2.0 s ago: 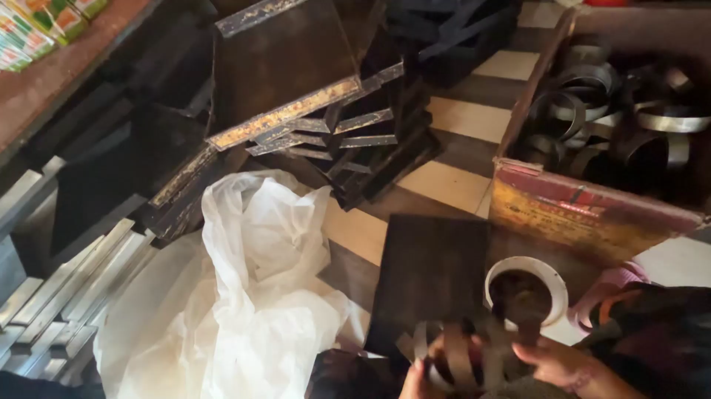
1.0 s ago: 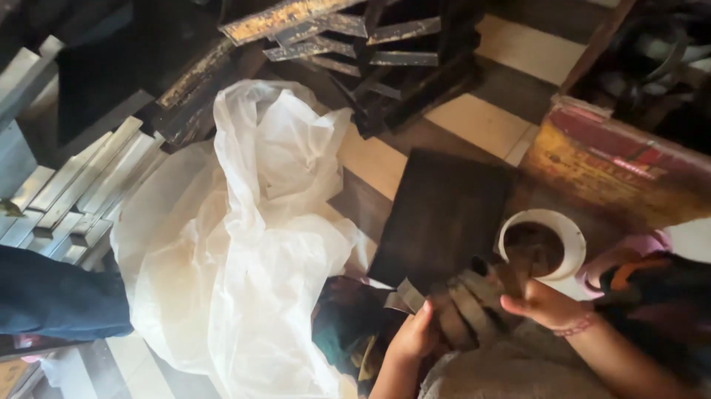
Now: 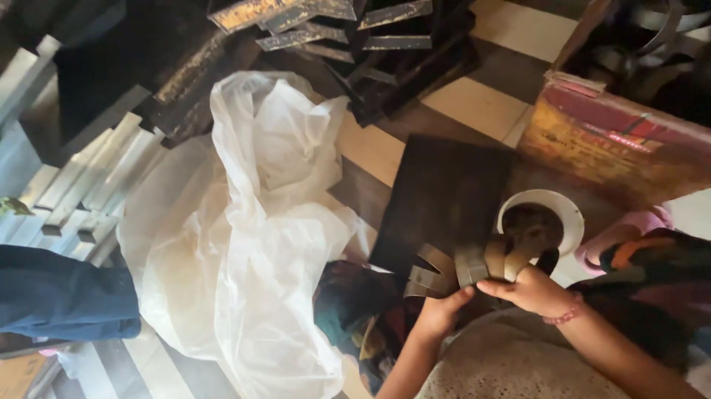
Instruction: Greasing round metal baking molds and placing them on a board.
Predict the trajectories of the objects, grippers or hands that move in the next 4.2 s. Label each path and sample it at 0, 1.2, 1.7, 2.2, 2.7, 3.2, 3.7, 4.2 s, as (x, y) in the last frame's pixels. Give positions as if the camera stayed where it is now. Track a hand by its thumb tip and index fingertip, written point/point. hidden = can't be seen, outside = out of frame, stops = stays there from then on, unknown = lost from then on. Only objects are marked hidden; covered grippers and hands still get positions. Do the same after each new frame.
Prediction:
bunch of round metal ring molds: (472, 266) (466, 276) (467, 257) (458, 263) (459, 255) (450, 222) (441, 220) (449, 211)
left hand: (470, 290)/(469, 263) (447, 250)/(449, 237) (442, 243)/(445, 228) (437, 250)/(443, 242) (424, 247)/(433, 244) (418, 214)/(422, 217) (429, 224)/(431, 222) (431, 212)/(431, 204)
right hand: (484, 286)/(478, 270) (471, 292)/(476, 252) unknown

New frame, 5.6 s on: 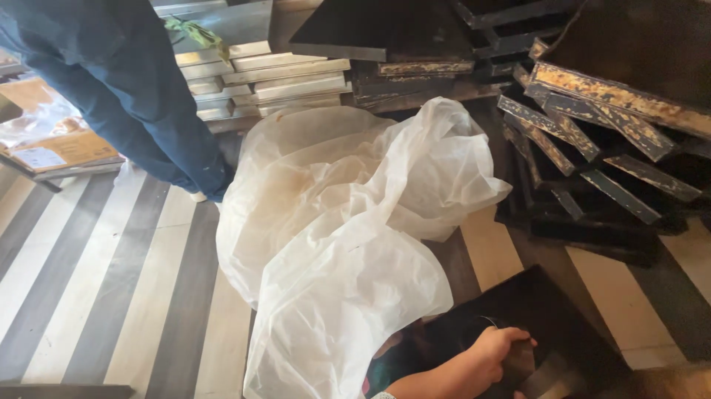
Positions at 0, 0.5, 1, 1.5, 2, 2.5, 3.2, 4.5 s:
bunch of round metal ring molds: (533, 366) (542, 362) (551, 388) (530, 383) (536, 378) (526, 373) (527, 353) (510, 356)
left hand: (531, 334)/(535, 344) (530, 327)/(538, 335) (543, 360)/(548, 361) (536, 367)/(541, 370) (541, 363)/(541, 373) (516, 335)/(524, 342) (542, 354)/(529, 368) (506, 328)/(507, 329)

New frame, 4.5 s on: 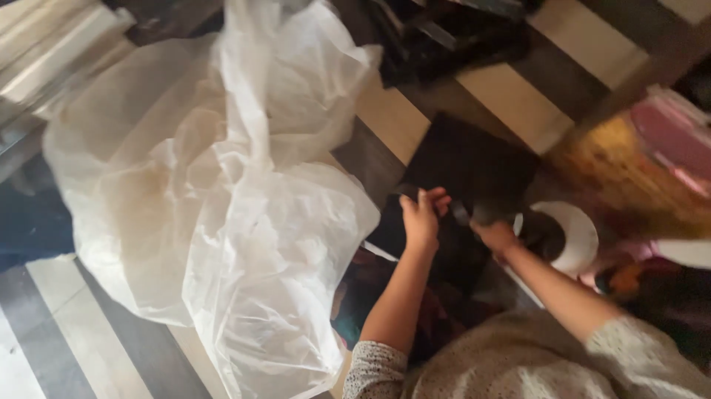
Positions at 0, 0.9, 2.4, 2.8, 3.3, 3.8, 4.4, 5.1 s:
bunch of round metal ring molds: (439, 205) (481, 221) (492, 220) (489, 209) (481, 204) (486, 216) (478, 224) (474, 213)
left hand: (423, 190)/(424, 190) (450, 194)/(459, 192) (476, 207)/(479, 205) (484, 205)/(485, 198) (485, 204)/(480, 206) (491, 203)/(495, 202) (468, 195)/(476, 194) (473, 199)/(472, 196)
right hand: (471, 223)/(485, 235) (455, 238)/(459, 212) (472, 243)/(471, 228) (484, 233)/(487, 216) (485, 229)/(488, 228) (495, 230)/(489, 220) (478, 261)/(478, 250) (483, 238)/(492, 240)

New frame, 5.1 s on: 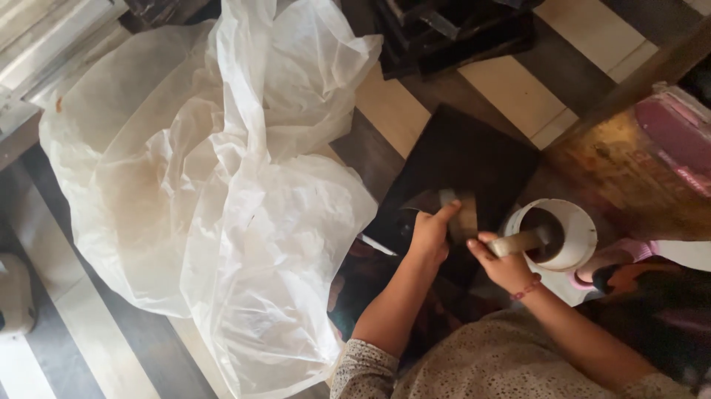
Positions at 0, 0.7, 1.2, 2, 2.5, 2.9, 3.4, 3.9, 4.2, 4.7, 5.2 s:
bunch of round metal ring molds: (461, 219) (467, 212) (460, 218) (448, 217) (438, 207) (443, 205) (456, 212) (450, 223) (438, 225) (414, 239) (404, 248)
round metal ring mold: hidden hidden hidden (522, 233) (556, 215) (486, 203) (479, 217) hidden hidden hidden hidden
left hand: (460, 206)/(459, 202) (467, 220)/(464, 206) (471, 228)/(468, 222) (446, 211)/(445, 202) (423, 198)/(431, 201) (433, 201)/(441, 197) (457, 223)/(453, 206) (455, 229)/(449, 211) (447, 232)/(439, 215) (415, 238)/(404, 228) (407, 247)/(400, 241)
right hand: (470, 245)/(478, 247) (476, 239)/(481, 245) (467, 256)/(465, 256) (470, 249)/(467, 235) (519, 232)/(528, 227) (472, 238)/(511, 238) (472, 256)/(493, 249) (475, 272)/(472, 259) (501, 252)/(494, 241) (509, 242)/(506, 239) (511, 239)/(512, 227)

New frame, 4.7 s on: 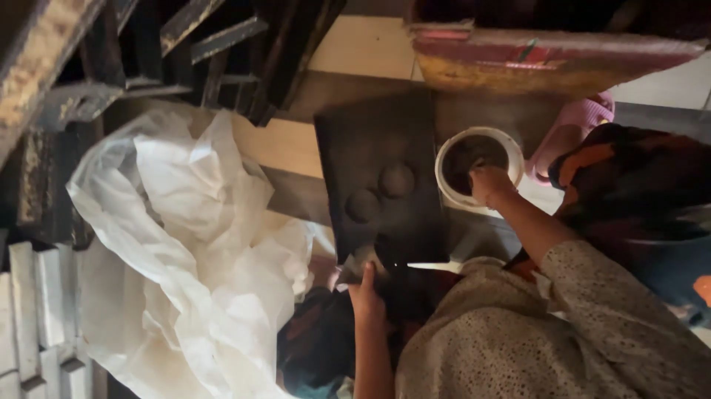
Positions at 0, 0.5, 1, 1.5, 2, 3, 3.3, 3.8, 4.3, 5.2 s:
bunch of round metal ring molds: (372, 260) (368, 276) (382, 264) (383, 248) (358, 237) (355, 241) (354, 247) (362, 244) (352, 255) (351, 263)
left hand: (369, 264)/(361, 255) (367, 276)/(364, 269) (382, 265)/(376, 256) (389, 249)/(384, 238) (382, 244)/(369, 227) (361, 239)/(355, 225) (363, 244)/(354, 227) (375, 248)/(365, 231) (369, 258)/(354, 241) (353, 262)/(342, 244)
right hand: (473, 183)/(472, 179) (474, 178)/(471, 163) (469, 170)/(474, 171) (458, 154)/(475, 159) (391, 243)/(392, 235) (393, 270)/(403, 264) (391, 281)/(401, 276) (402, 270)/(416, 264) (391, 277)/(399, 270) (397, 289)/(389, 283)

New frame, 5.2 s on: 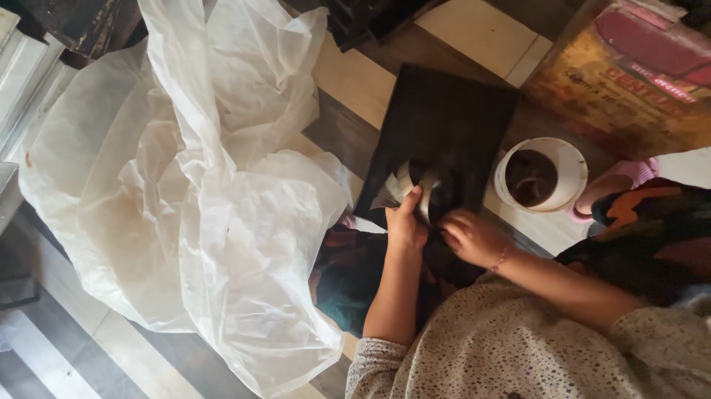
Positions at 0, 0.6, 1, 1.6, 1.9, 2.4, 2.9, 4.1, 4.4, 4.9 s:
bunch of round metal ring molds: (411, 191) (394, 188) (399, 181) (400, 185) (409, 195) (409, 197) (408, 191) (402, 210) (415, 206) (425, 176)
left hand: (419, 188)/(409, 171) (396, 183)/(400, 177) (417, 183)/(409, 175) (417, 184)/(407, 174) (409, 186)/(402, 177) (415, 187)/(410, 183) (420, 186)/(415, 179) (406, 219)/(396, 213) (421, 211)/(410, 203) (437, 189)/(423, 174)
right hand: (444, 232)/(440, 223) (450, 222)/(451, 214) (444, 191)/(444, 183) (431, 221)/(440, 217) (441, 229)/(441, 224) (444, 227)/(445, 222) (444, 223)/(438, 213) (516, 187)/(521, 167) (513, 184)/(512, 186) (473, 181)/(478, 180)

